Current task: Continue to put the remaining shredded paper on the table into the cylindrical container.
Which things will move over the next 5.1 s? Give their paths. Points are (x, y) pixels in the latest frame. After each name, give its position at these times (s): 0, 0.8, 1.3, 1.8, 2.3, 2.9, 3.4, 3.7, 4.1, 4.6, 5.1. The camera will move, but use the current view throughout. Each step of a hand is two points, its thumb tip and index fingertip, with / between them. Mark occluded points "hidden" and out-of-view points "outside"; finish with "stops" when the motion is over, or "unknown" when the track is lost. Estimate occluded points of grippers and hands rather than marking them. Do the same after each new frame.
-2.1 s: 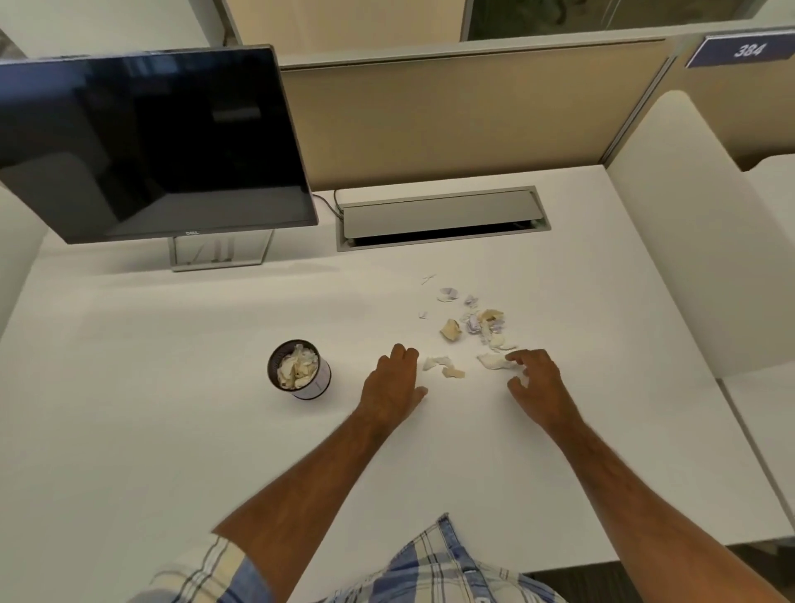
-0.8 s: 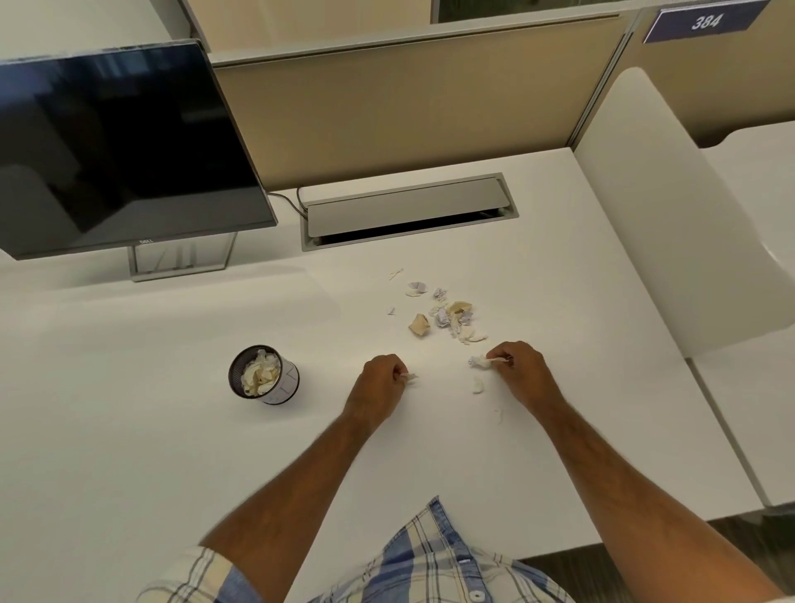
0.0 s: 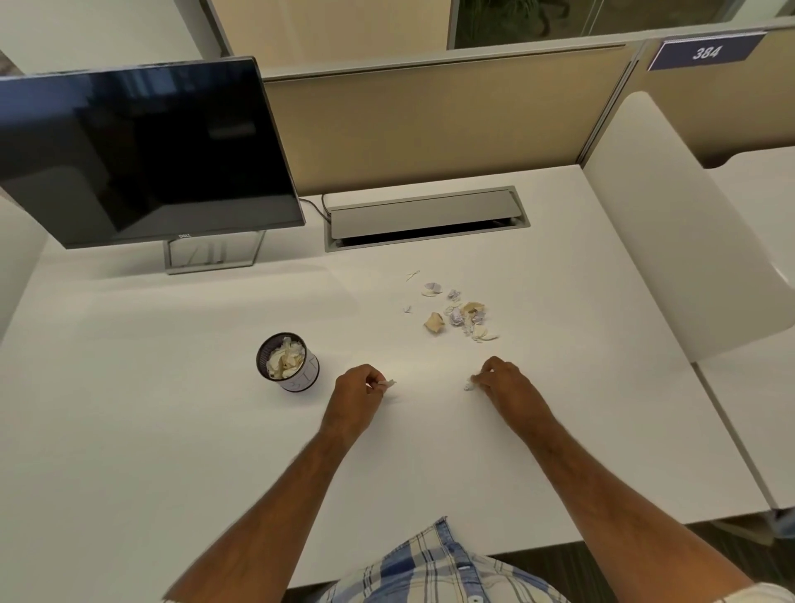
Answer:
small white and cream paper scraps: (388, 384) (352, 394) (277, 349) (244, 368) hidden hidden hidden hidden hidden hidden hidden
white torn paper scraps: (472, 384) (456, 390) (427, 378) (312, 345) (281, 349) hidden hidden hidden hidden hidden hidden
left hand: (389, 381)/(382, 387) (352, 393)/(349, 398) (279, 352)/(279, 350) (246, 369)/(251, 362) (260, 372)/(258, 355) (295, 366)/(288, 357) (351, 373)/(353, 366) (383, 394)/(384, 376) (410, 395)/(411, 376) (425, 377)/(424, 358) (432, 327)/(398, 309)
right hand: (481, 382)/(474, 378) (464, 392)/(459, 389) (427, 391)/(423, 386) (317, 355)/(308, 349) (297, 338)/(285, 334) (349, 350)/(341, 345) (455, 368)/(442, 363) (523, 386)/(498, 381) (517, 417)/(509, 408) (521, 392)/(508, 386) (509, 335)/(500, 328)

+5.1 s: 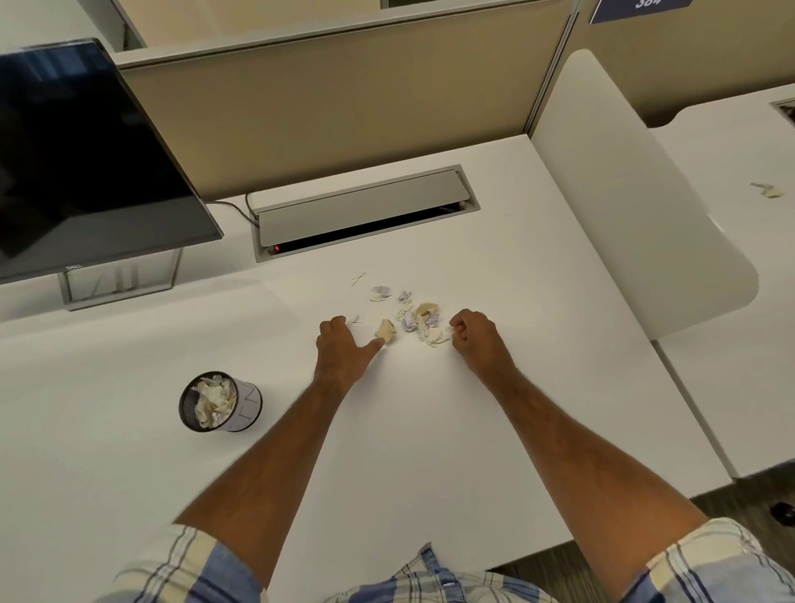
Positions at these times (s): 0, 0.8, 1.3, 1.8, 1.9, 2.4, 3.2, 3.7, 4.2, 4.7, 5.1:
crumpled tan and white paper bunch: (386, 331) (393, 333) (398, 348) (349, 356) (332, 360) (223, 388) (204, 396) (213, 405) stops
white shredded paper bunch: (437, 336) (413, 337) (417, 347) (420, 351) (415, 355) (375, 370) (229, 386) (209, 403) (218, 400) (226, 397) (226, 397)
left hand: (382, 339)/(344, 321) (399, 339)/(395, 327) (390, 348)/(390, 347) (349, 351)/(344, 358) (329, 359)/(326, 361) (212, 391)/(212, 396) (195, 428)/(189, 397) (181, 443)/(170, 414) (185, 441)/(179, 412) (225, 445)/(217, 418) (211, 414)/(197, 408)
right hand: (466, 339)/(456, 331) (413, 343)/(405, 325) (419, 350)/(415, 348) (424, 360)/(423, 359) (415, 363)/(417, 362) (371, 380)/(373, 379) (224, 397)/(224, 386) (204, 405)/(206, 403) (212, 406)/(225, 410) (229, 393)/(220, 390) (293, 374)/(284, 372)

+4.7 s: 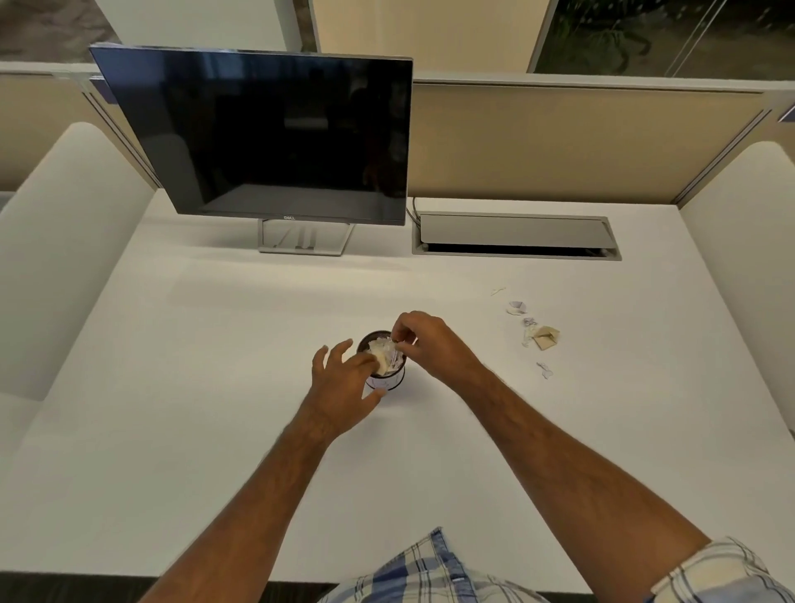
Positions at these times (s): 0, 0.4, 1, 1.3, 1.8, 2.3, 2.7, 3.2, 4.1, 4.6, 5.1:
crumpled white printed paper scrap: (515, 307) (515, 307) (515, 307) (515, 307) (520, 307) (507, 317) (496, 326) (456, 327) (351, 344) hidden hidden
folded tan paper scrap: (545, 337) (545, 337) (545, 337) (545, 337) (539, 343) (537, 361) (548, 364) (544, 353) (394, 339) (385, 347) (387, 352)
left hand: (383, 390)/(376, 368) (389, 359)/(377, 351) (491, 324)/(481, 304) (512, 312)/(494, 287) (527, 311)/(523, 288) (509, 309)/(514, 314) (491, 327)/(501, 326) (455, 319)/(464, 312) (354, 352)/(361, 340) (388, 381)/(394, 357) (393, 374)/(381, 361)
right hand: (401, 348)/(398, 342) (455, 348)/(450, 344) (546, 347)/(543, 340) (537, 354)/(547, 323) (545, 363)/(537, 331) (543, 368)/(538, 357) (547, 373)/(545, 370) (536, 359)/(541, 355) (394, 350)/(390, 336) (412, 356)/(389, 353) (445, 359)/(418, 342)

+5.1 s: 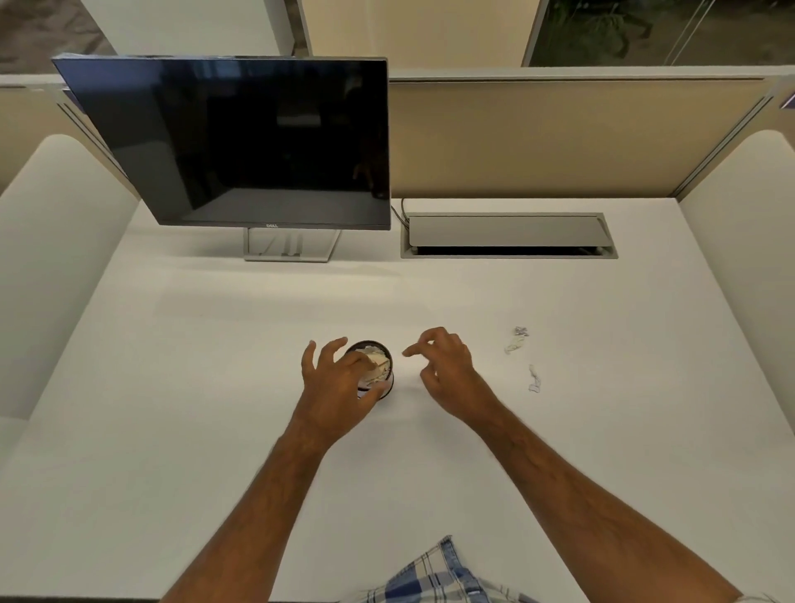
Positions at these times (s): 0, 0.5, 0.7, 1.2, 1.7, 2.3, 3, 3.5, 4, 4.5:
small printed and white paper scraps: (518, 337) (518, 337) (518, 337) hidden hidden (474, 395) (362, 360) (363, 355) hidden hidden
thin white paper strip: (534, 379) (534, 379) (534, 379) (532, 383) hidden hidden (390, 362) (381, 357) hidden hidden
left hand: (382, 387)/(369, 372) (461, 362)/(467, 349) (487, 356)/(504, 336) (519, 350)/(537, 328) (514, 353)/(517, 355) (469, 394)/(476, 395) (361, 371)/(366, 364) (360, 360)/(363, 354) (386, 365)/(389, 358) (458, 454)/(448, 418)
right hand: (435, 370)/(408, 353) (539, 383)/(529, 361) (547, 398)/(534, 367) (540, 382)/(537, 383) (551, 391)/(538, 390) (548, 419)/(533, 417) (403, 374)/(398, 372) (389, 362)/(384, 358) (441, 379)/(426, 370) (513, 447)/(512, 411)

